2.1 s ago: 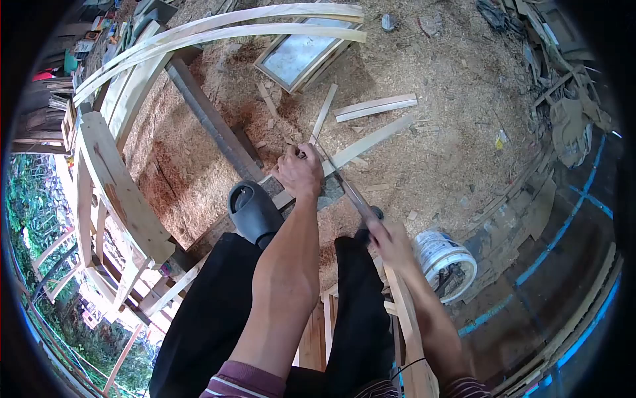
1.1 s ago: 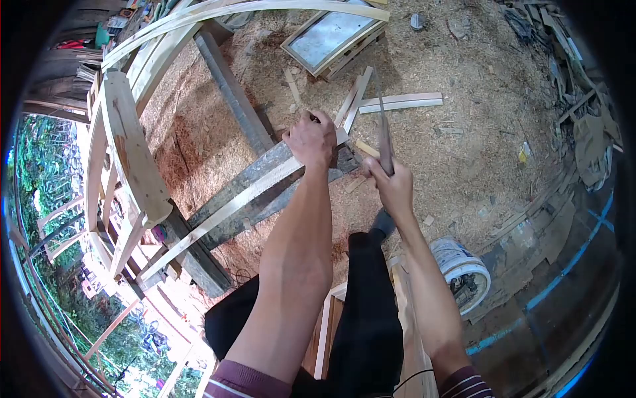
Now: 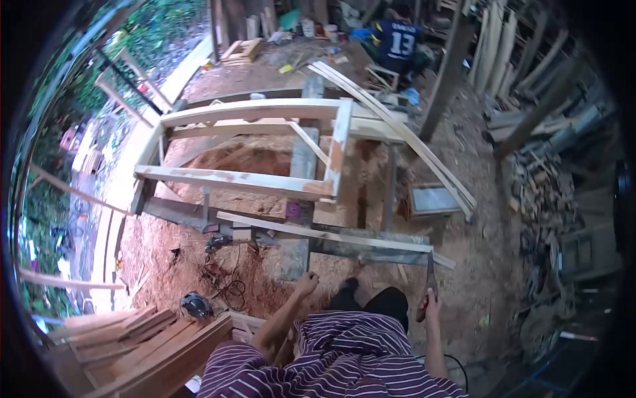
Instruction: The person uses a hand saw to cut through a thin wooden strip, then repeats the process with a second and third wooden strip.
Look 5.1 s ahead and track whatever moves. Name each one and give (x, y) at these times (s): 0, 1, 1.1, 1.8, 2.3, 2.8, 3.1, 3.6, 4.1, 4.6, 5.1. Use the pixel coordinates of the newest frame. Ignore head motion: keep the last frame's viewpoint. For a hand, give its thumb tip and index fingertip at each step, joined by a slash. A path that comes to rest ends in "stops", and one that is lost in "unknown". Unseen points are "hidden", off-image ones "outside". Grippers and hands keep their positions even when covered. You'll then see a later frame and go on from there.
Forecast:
hand saw: (430, 277) (399, 224) (396, 225) (393, 225) (437, 228) (456, 231) (457, 233) (447, 226) (452, 228) (454, 225) (448, 247)
long thin pale wooden strip: (323, 235) (321, 246) (322, 248) (338, 261) (378, 262) (388, 262) (388, 263) (387, 257) (397, 256) stops
left hand: (319, 274)/(318, 273) (319, 244)/(322, 230) (320, 241)/(324, 228) (347, 249)/(350, 240) (395, 252)/(397, 243) (419, 253)/(421, 245) (419, 252)/(421, 245) (419, 244)/(417, 238) (426, 235)/(418, 237) stops
right hand: (428, 288)/(426, 296) (399, 258)/(404, 255) (395, 258)/(400, 256) (388, 255)/(394, 251) (430, 258)/(434, 255) (450, 260)/(454, 253) (453, 260)/(456, 255) (442, 256)/(444, 251) (449, 258)/(451, 251) (450, 256)/(453, 249) (452, 268)/(446, 278)

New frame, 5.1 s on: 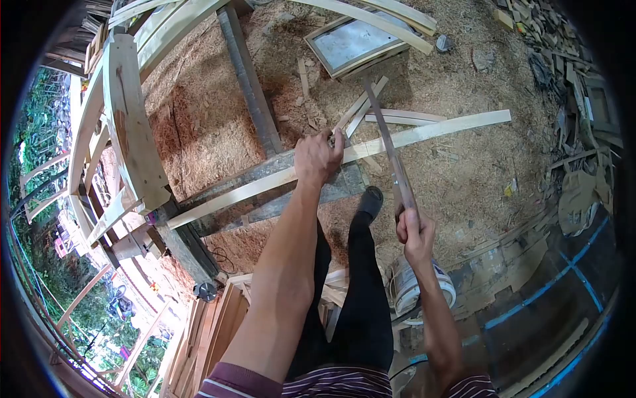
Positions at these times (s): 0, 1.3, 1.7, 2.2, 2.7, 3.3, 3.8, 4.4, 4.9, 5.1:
hand saw: (391, 154) (362, 152) (363, 153) (371, 182) (372, 182) (367, 173) (370, 173) (364, 144) (368, 146) (379, 203)
long thin pale wooden strip: (344, 155) (371, 148) stops
left hand: (338, 131)/(328, 139) (355, 150)/(341, 130) stops
right hand: (408, 210)/(402, 229) (379, 214)/(381, 225) (378, 213)/(379, 227) (384, 243)/(385, 253) (385, 243)/(383, 253) (382, 230)/(381, 241) (382, 229)/(380, 237) (376, 198)/(375, 211) (380, 200)/(378, 213) (390, 256)/(386, 261)

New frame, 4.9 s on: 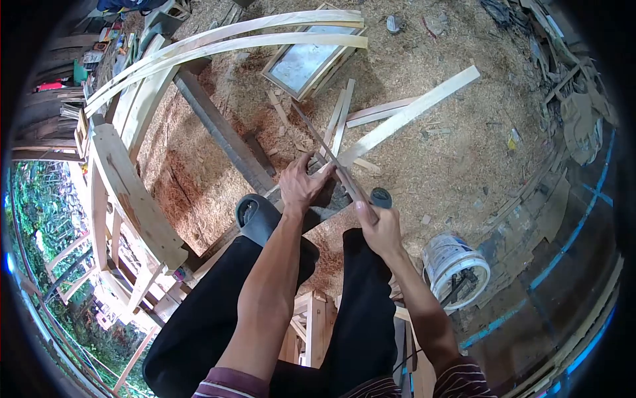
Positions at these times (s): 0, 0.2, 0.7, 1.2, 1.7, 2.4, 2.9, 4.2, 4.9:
hand saw: (335, 161) (366, 209) (371, 212) (368, 209) (374, 217) (363, 204) (343, 177) (363, 214) (331, 157)
left hand: (332, 168)/(312, 155) (331, 164)/(313, 154) (313, 155)/(310, 159) (314, 155)/(310, 163) (314, 154)/(310, 162) (305, 146)/(303, 164) (309, 150)/(309, 161) (308, 149)/(305, 157) (308, 150)/(306, 156)
right hand: (361, 208)/(366, 220) (390, 257)/(390, 262) (396, 259)/(394, 260) (395, 255)/(395, 262) (398, 265)/(399, 271) (389, 250)/(395, 261) (365, 211)/(371, 228) (384, 271)/(384, 282) (353, 192)/(358, 213)

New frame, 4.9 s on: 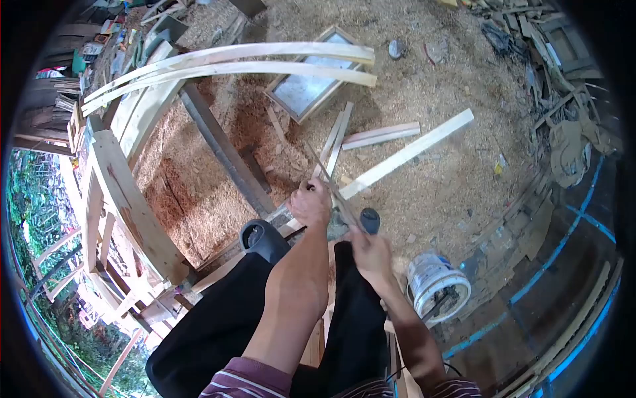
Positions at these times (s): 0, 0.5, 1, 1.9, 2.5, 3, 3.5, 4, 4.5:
hand saw: (336, 194) (341, 206) (368, 254) (341, 203) (345, 209) (331, 180) (333, 185) (363, 247) (366, 253)
right hand: (356, 228)/(357, 244) (362, 244)/(365, 258) (388, 298)/(391, 314) (356, 236)/(358, 239) (358, 240)/(361, 251) (344, 207)/(351, 218) (345, 215)/(353, 229) (375, 293)/(381, 303) (382, 309)/(383, 320)

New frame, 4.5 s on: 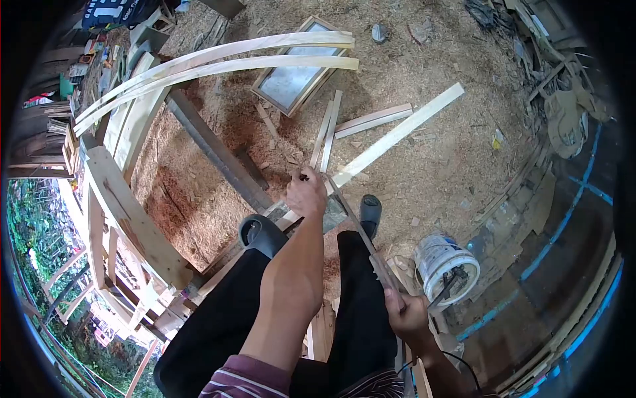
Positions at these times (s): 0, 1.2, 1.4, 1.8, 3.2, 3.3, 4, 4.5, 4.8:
hand saw: (365, 239) (340, 199) (367, 240) (334, 192) (355, 223) (366, 237) (371, 239) (336, 192) (364, 233)
right hand: (386, 295)/(389, 306) (356, 237)/(362, 253) (391, 290)/(389, 288) (352, 221)/(357, 234) (379, 272)/(377, 277) (388, 289)/(392, 300) (397, 290)/(402, 305) (355, 235)/(360, 250) (386, 282)/(393, 292)

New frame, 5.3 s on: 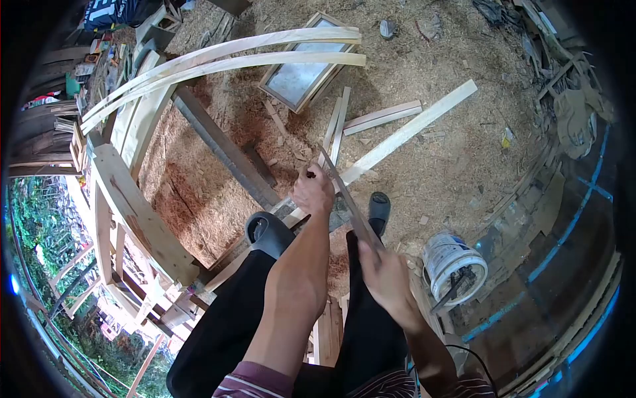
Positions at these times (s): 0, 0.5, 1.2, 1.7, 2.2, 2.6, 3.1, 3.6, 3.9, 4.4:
hand saw: (348, 201) (331, 171) (341, 185) (363, 217) (353, 210) (353, 201) (365, 217) (370, 222) (354, 202) (350, 198)
long thin pale wooden strip: (348, 177) (359, 170) (351, 175) (349, 178) (347, 178) (349, 174) (343, 173) (340, 176) (344, 173) (345, 172)
right hand: (363, 245)/(369, 257) (343, 185)/(355, 201) (356, 207)/(364, 227) (385, 261)/(388, 280) (373, 254)/(375, 264) (376, 241)/(378, 249) (390, 262)/(390, 269) (394, 264)/(396, 273) (371, 228)/(375, 241) (369, 226)/(374, 236)

